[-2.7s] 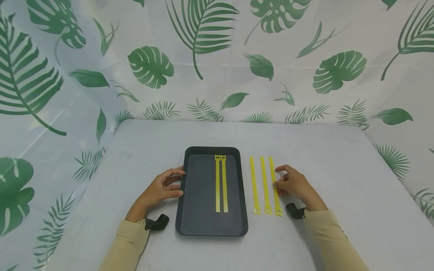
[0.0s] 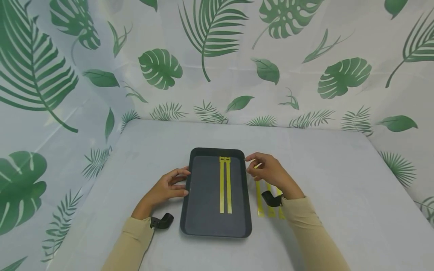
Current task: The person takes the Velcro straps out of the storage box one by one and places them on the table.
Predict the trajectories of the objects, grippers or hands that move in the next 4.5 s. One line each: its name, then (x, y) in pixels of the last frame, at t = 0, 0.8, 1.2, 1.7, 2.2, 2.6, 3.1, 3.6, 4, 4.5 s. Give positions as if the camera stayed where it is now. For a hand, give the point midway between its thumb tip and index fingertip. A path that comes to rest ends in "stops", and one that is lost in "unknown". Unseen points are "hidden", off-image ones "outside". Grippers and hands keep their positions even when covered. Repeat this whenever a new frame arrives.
yellow Velcro strap: (222, 184) (222, 184) (222, 184) (222, 184) (222, 184) (221, 184) (218, 184) (213, 179) (212, 171) (213, 163)
right hand: (253, 165) (238, 164) (231, 168) (226, 172) (227, 175) (228, 175) (225, 176) (223, 176) (220, 169) (221, 164)

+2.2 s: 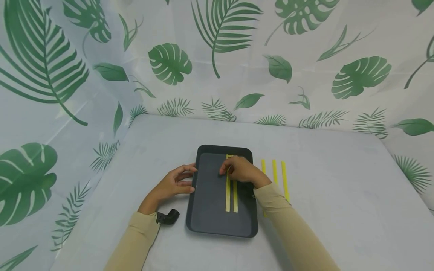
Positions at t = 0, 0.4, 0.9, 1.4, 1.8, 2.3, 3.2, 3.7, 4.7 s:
yellow Velcro strap: (228, 183) (228, 183) (225, 182) (220, 178) (220, 169) (221, 162) (225, 162) (229, 166) (241, 169)
right hand: (234, 174) (236, 174) (233, 175) (230, 175) (227, 168) (229, 163) (232, 162) (237, 160) (249, 163)

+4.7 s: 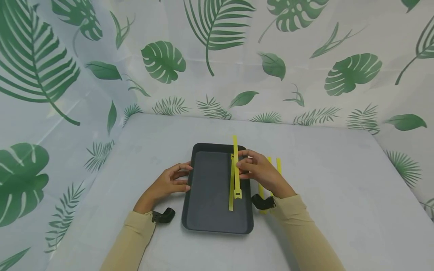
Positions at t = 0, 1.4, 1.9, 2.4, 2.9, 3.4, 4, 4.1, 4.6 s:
yellow Velcro strap: (237, 167) (256, 171) (263, 174) (272, 178) (283, 181) (291, 183) (292, 186) stops
right hand: (244, 161) (263, 166) (270, 168) (279, 170) (289, 174) (296, 177) (298, 181) (298, 182) (301, 183)

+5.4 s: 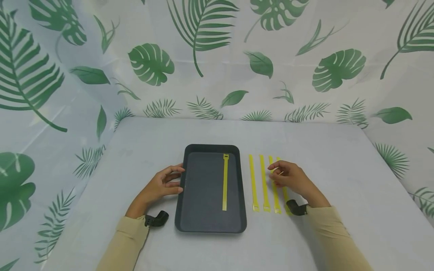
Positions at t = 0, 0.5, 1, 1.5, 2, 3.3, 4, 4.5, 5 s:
right hand: (275, 173) (264, 172) (255, 169) (244, 168) (234, 169) (232, 174) (232, 176) (232, 176) (228, 174)

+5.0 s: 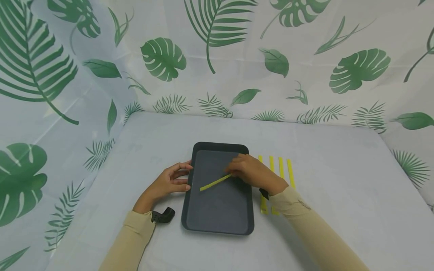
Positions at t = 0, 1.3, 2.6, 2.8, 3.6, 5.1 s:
yellow Velcro strap: (230, 175) (233, 170) (257, 174) (259, 175) (276, 178) (303, 186)
right hand: (237, 174) (241, 172) (263, 174) (265, 174) (281, 176) (308, 182)

